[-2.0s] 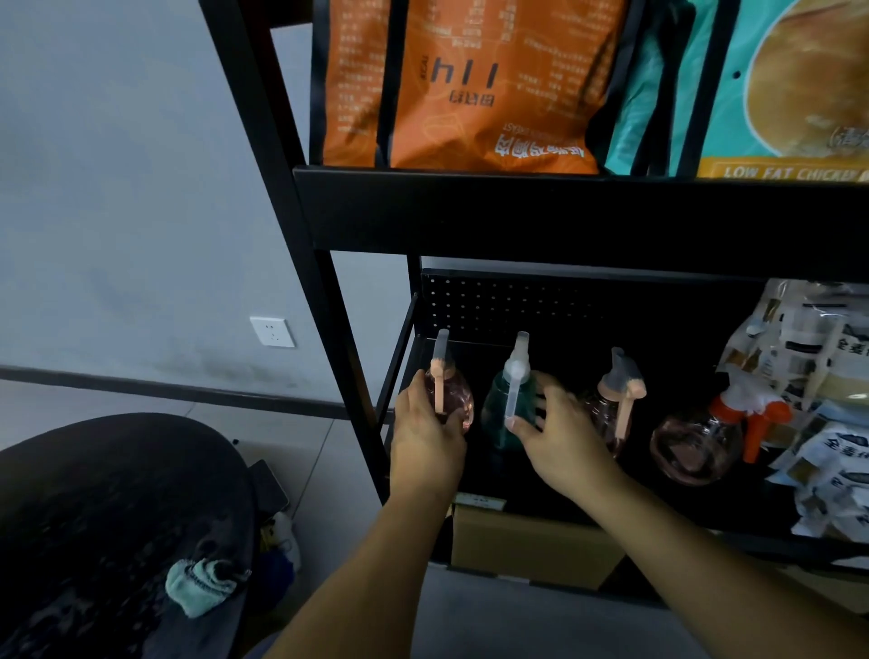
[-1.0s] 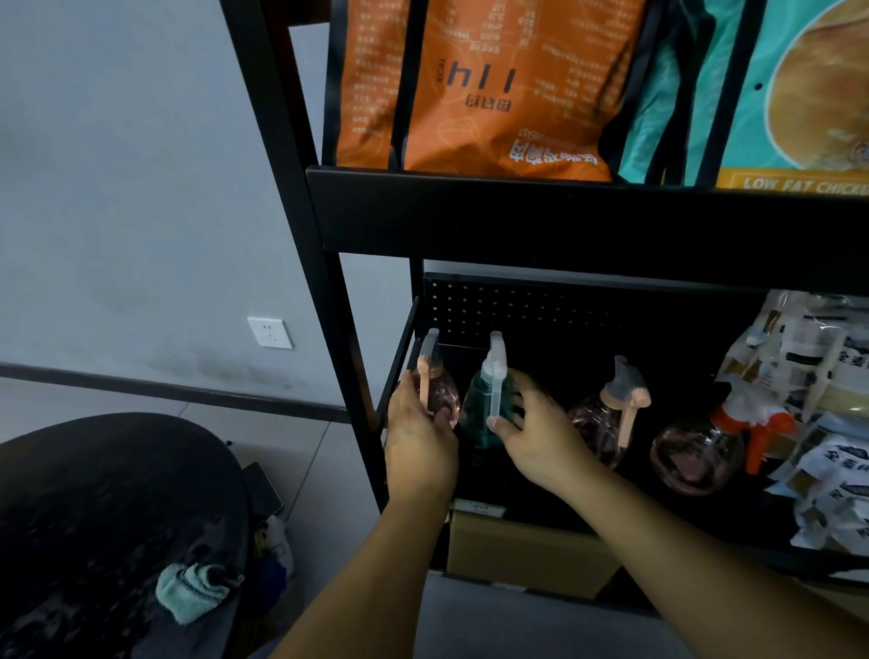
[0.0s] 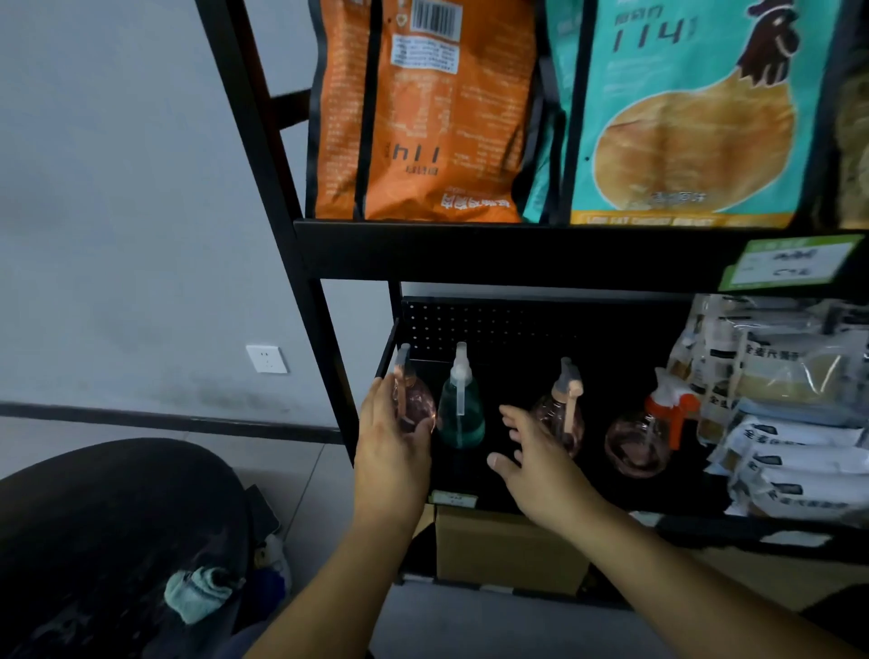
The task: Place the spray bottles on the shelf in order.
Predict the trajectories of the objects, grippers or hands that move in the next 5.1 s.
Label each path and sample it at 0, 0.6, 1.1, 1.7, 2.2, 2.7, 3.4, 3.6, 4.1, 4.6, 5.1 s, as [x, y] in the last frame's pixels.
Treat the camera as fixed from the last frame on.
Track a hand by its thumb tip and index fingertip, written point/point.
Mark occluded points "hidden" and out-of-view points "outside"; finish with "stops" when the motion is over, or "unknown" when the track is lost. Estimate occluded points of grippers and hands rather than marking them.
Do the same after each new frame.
pink spray bottle with peach trigger: [561, 414] [561, 414] [556, 419] [542, 413] [529, 410] [519, 407] stops
left hand: [424, 420]/[387, 373] [483, 464]/[463, 417] [502, 464]/[485, 423] [495, 466]/[479, 428] [479, 453]/[460, 417] [477, 452]/[455, 416] [471, 449]/[446, 415] [466, 451]/[441, 416] [464, 472]/[440, 437] [458, 481]/[433, 446] [467, 474]/[445, 440]
right hand: [490, 453]/[502, 401] [587, 475]/[602, 433] [559, 435]/[577, 406] [544, 427]/[558, 390] [526, 425]/[539, 393] [514, 421]/[529, 393] [510, 424]/[521, 388] [514, 435]/[539, 393] [653, 483]/[666, 479] [651, 461]/[680, 450] [637, 456]/[666, 436]

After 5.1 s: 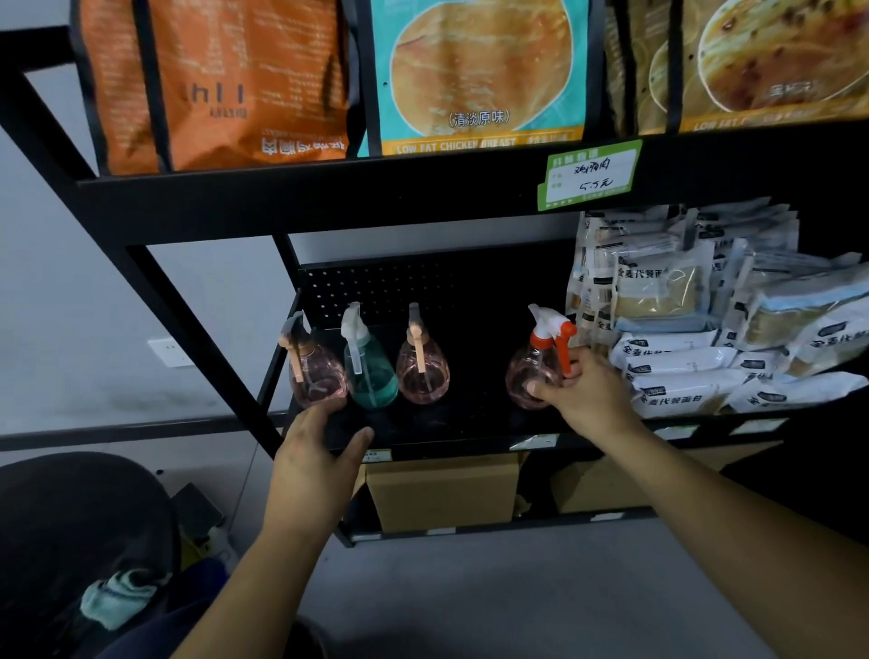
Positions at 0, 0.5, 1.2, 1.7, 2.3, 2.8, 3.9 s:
pink spray bottle with red and white trigger: [538, 367] [530, 368] [509, 368] [475, 356] [474, 354] [475, 340] [475, 340]
left hand: [366, 428]/[343, 400] [361, 426]/[337, 399] [358, 417]/[333, 390] [352, 410]/[328, 384] [351, 419]/[325, 397] [369, 387]/[339, 359] [366, 368]/[344, 346]
right hand: [530, 385]/[557, 363] [517, 392]/[551, 352] [504, 389]/[520, 351] [468, 376]/[485, 335] [470, 377]/[498, 337] [426, 389]/[444, 345] [418, 377]/[442, 342]

